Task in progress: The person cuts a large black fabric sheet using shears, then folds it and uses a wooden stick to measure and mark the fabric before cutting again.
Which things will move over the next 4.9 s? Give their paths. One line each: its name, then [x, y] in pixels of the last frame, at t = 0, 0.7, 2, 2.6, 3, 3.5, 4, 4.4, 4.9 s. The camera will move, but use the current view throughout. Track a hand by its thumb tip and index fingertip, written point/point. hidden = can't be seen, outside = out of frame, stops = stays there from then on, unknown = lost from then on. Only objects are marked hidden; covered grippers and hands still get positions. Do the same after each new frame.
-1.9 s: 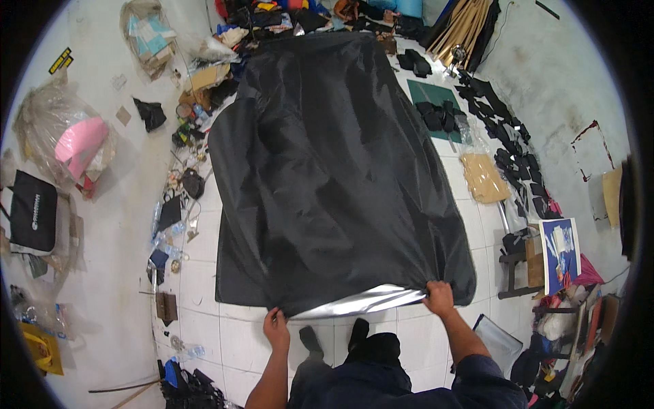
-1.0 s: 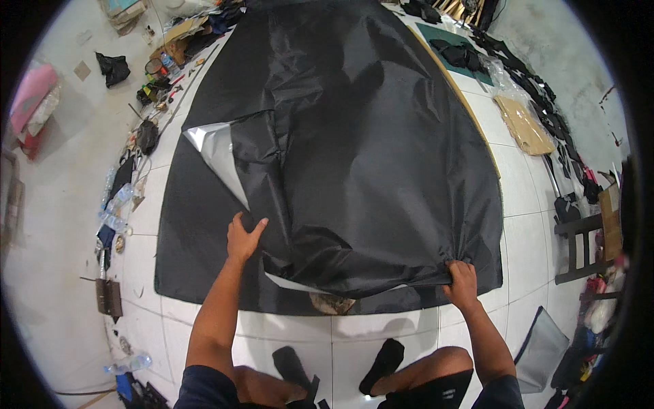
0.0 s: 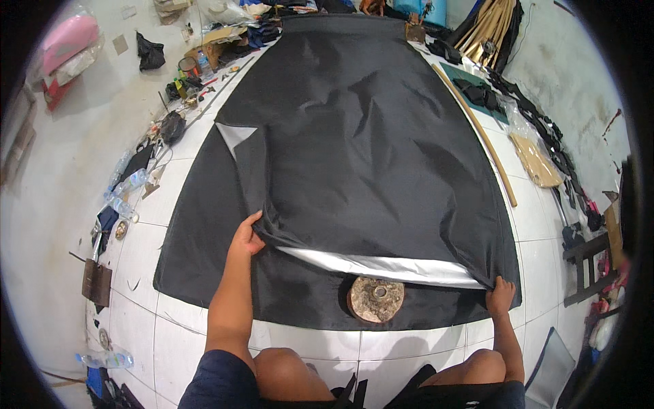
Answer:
large black fabric sheet: [353, 138] [349, 154] [362, 159] [372, 157] [379, 172] [384, 176] [420, 190] [421, 193] [419, 215]
red cement-filled can weight: [375, 298] [375, 298] [375, 298] [375, 303] [393, 358] [396, 371] stops
left hand: [258, 212]/[266, 212] [230, 269]/[226, 279] [260, 279]/[265, 286] [266, 276]/[270, 284] [257, 288]/[257, 291] [250, 287]/[247, 295] [248, 295]/[244, 302] [239, 294]/[238, 301] [227, 302]/[227, 302]
right hand: [491, 291]/[498, 281] [494, 286]/[498, 277] [446, 303]/[454, 305] [370, 314]/[373, 298] [388, 366]/[393, 352] [425, 312]/[428, 306] [454, 305]/[467, 290] [461, 300]/[474, 287] [498, 293]/[510, 291]

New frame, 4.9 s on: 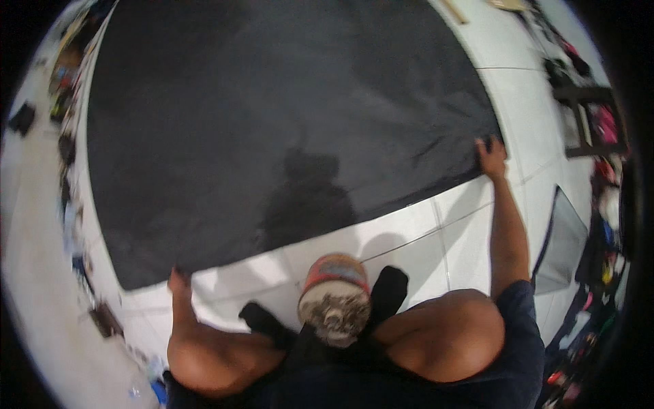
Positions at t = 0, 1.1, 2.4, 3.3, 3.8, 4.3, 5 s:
large black fabric sheet: [276, 72] [149, 120] [172, 110] [206, 17] stops
red cement-filled can weight: [334, 301] [334, 301] [334, 301] [268, 236] [243, 220] stops
left hand: [173, 269]/[174, 269] [148, 276]/[154, 283] [203, 248]/[178, 231] [224, 234]/[200, 210] [227, 240]/[201, 213] [218, 242]/[193, 218] [175, 258]/[159, 261]
right hand: [470, 137]/[486, 132] [376, 214]/[379, 176] [360, 222]/[369, 191] [273, 250]/[287, 233] [227, 231]/[234, 203] [352, 148]/[363, 119] [465, 133]/[479, 125]

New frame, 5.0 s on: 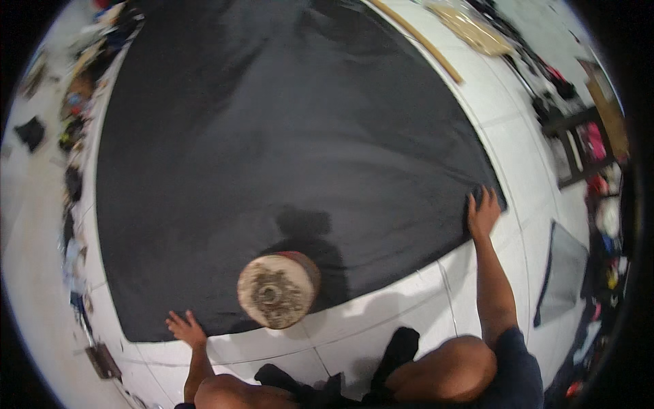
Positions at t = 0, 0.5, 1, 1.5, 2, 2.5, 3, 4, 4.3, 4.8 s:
left hand: [189, 311]/[172, 311] [228, 391]/[216, 383] outside outside [577, 221]/[544, 233] [539, 14]/[525, 20] [487, 30]/[486, 53] outside outside outside
right hand: [474, 197]/[487, 187] [440, 378]/[446, 362] outside/[508, 402] [576, 358]/[569, 360] [612, 272]/[606, 276] unknown

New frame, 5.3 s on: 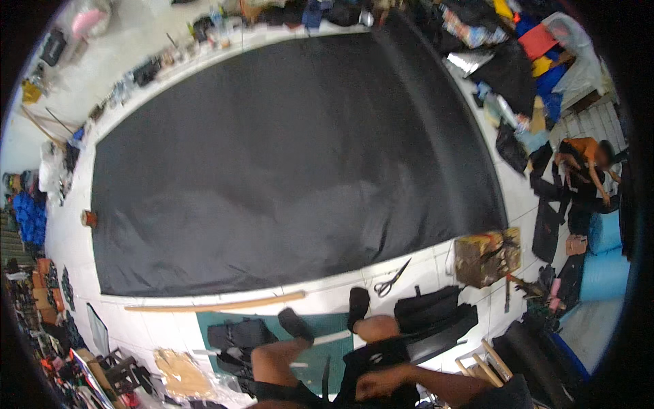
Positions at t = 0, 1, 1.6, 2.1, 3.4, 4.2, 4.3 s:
long brown cardboard tube: [215, 306] [215, 306] [225, 306] [203, 302] [202, 272] [240, 203] [243, 200]
left hand: [296, 362]/[298, 359] [239, 282]/[224, 282] [224, 296]/[221, 308] [219, 283]/[214, 291] [213, 271]/[202, 274] [240, 268]/[223, 269] [241, 267]/[224, 268]
right hand: [358, 383]/[363, 381] [374, 241]/[377, 227] [364, 259]/[365, 246] [272, 291]/[262, 281] [273, 263]/[263, 254] [310, 230]/[308, 217] [314, 229]/[312, 216]

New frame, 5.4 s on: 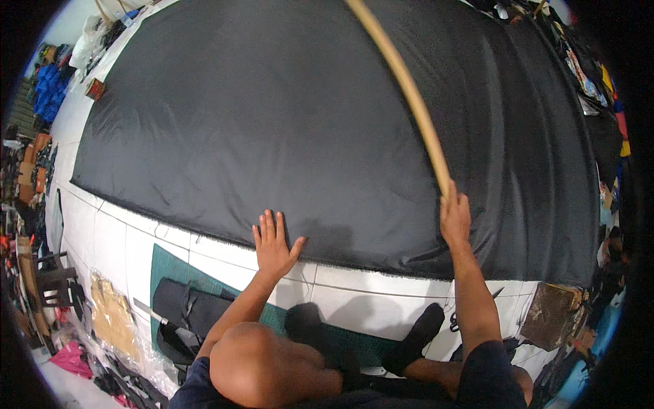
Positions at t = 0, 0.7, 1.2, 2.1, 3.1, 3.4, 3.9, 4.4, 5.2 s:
long brown cardboard tube: [411, 92] [227, 223] [221, 87] [138, 153] [192, 16] [189, 18] [289, 28] [453, 86] [312, 116]
left hand: [299, 237]/[277, 213] [180, 235]/[177, 233] [224, 146]/[201, 147] [233, 161]/[214, 159] [237, 168]/[223, 164] [235, 168]/[220, 164] [223, 161]/[206, 155] [217, 158]/[198, 153] [250, 242]/[225, 228]
right hand: [445, 201]/[454, 183] [356, 250]/[345, 232] [324, 144]/[319, 121] [190, 152]/[184, 142] [249, 14]/[251, 8] [245, 24]/[244, 17] [376, 105]/[378, 89] [474, 226]/[485, 212] [410, 221]/[405, 203]

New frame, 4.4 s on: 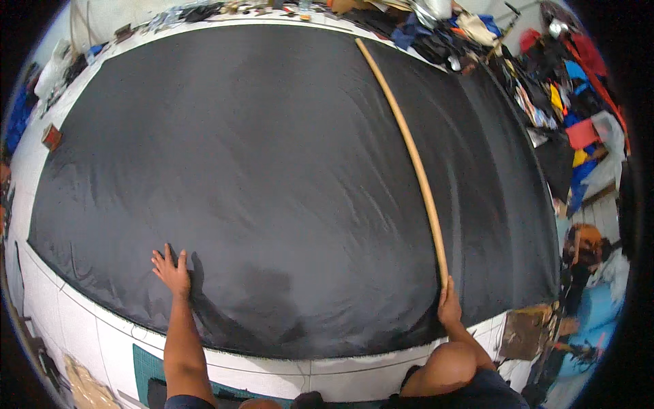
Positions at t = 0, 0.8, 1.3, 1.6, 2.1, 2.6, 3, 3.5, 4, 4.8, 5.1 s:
large black fabric sheet: [281, 179] [281, 179] [281, 179] [281, 179] [281, 179] [281, 179] [281, 179] [351, 234] [351, 231] [357, 225] [357, 221]
long brown cardboard tube: [415, 158] [287, 219] [224, 361] [211, 353] [212, 368] stops
black tailor's shears: [497, 382] [497, 382] [497, 382] [497, 382] [497, 382] [529, 362] [516, 348] [472, 356] [470, 355] [487, 338] [489, 336]
left hand: [184, 255]/[163, 247] [234, 341]/[205, 328] [222, 348]/[215, 349] [183, 339]/[177, 346] [203, 316]/[180, 308] [330, 335]/[334, 311] [400, 348]/[405, 327] [408, 348]/[417, 334] [408, 351]/[419, 336] stops
right hand: [443, 289]/[451, 275] [386, 302]/[380, 288] [356, 366]/[339, 361] [391, 336]/[390, 317] [446, 334]/[456, 321] [441, 361]/[434, 364] [437, 384]/[431, 389] [425, 402]/[418, 408] [419, 393]/[411, 398] [415, 363]/[414, 369] [415, 363]/[416, 370]

